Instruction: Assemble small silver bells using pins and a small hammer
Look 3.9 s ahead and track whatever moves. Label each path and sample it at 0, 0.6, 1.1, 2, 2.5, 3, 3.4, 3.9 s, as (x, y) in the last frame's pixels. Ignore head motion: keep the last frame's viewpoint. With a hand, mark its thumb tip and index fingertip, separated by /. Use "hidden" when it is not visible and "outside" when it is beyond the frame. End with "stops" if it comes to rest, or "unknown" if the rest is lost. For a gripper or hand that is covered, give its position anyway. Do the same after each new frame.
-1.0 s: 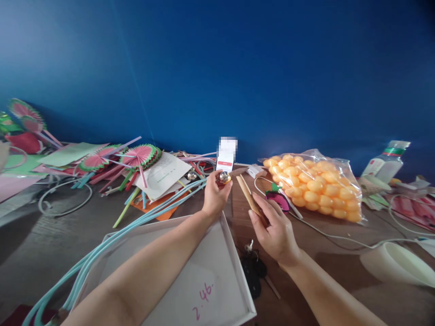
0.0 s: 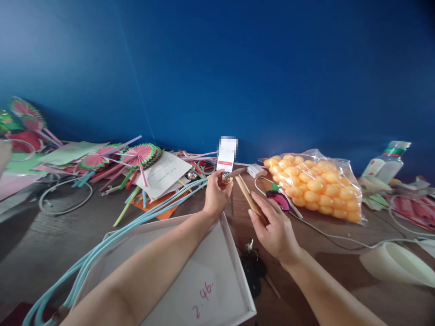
small wooden-handled hammer: (257, 211) (255, 213) (257, 211) (257, 210) (257, 214) (257, 232) (256, 235) (254, 237)
small silver bell with yellow base: (226, 177) (224, 177) (226, 177) (225, 177) (222, 176) (216, 175) (229, 179) (230, 178)
left hand: (232, 182)/(224, 172) (230, 181)/(223, 171) (231, 182)/(224, 171) (231, 181)/(224, 171) (229, 180)/(221, 171) (223, 177)/(215, 170) (233, 183)/(227, 172) (234, 183)/(228, 172)
right hand: (252, 212)/(252, 193) (251, 213)/(250, 194) (253, 212)/(252, 193) (252, 213)/(252, 193) (252, 212)/(252, 193) (246, 213)/(243, 203) (245, 215)/(241, 205) (245, 215)/(242, 207)

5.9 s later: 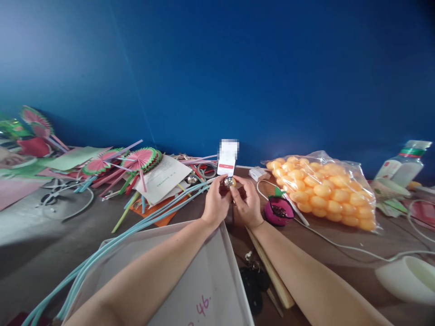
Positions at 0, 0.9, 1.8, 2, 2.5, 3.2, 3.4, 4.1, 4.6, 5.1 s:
small silver bell with yellow base: (229, 182) (231, 182) (231, 183) (230, 183) (232, 185) (230, 185) (235, 187) stops
left hand: (232, 189)/(228, 175) (234, 189)/(229, 176) (234, 192)/(230, 177) (234, 192)/(230, 178) (235, 193)/(232, 178) (235, 193)/(230, 178) (238, 194)/(233, 180) stops
right hand: (234, 188)/(233, 178) (240, 184)/(235, 178) (238, 183)/(236, 179) (236, 184)/(234, 180) (237, 182)/(234, 180) (233, 183)/(232, 179) (262, 180)/(260, 183) (282, 211)/(278, 214) (283, 212)/(279, 214) (272, 195)/(276, 197)

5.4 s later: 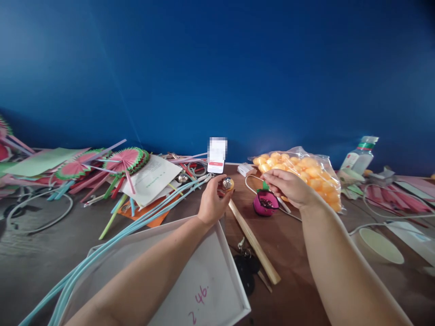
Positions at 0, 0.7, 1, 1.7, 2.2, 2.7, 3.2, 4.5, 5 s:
small silver bell with yellow base: (228, 184) (225, 181) (216, 178) (218, 177) stops
small metal pin: (262, 175) (246, 177) (227, 164) (223, 174) hidden hidden hidden (229, 176) (229, 177)
left hand: (230, 191)/(225, 176) (228, 189)/(222, 175) (223, 181)/(215, 173) (227, 183)/(217, 172) (228, 185)/(220, 174) (228, 186)/(221, 173) (228, 187)/(222, 174) (226, 186)/(221, 173) (225, 186)/(217, 173)
right hand: (262, 175)/(263, 180) (248, 182)/(249, 177) (230, 167)/(231, 165) (224, 174)/(225, 175) (227, 174)/(227, 176) (226, 176)/(227, 177) (228, 174)/(229, 176) (232, 176)/(233, 176) (233, 178)/(233, 177)

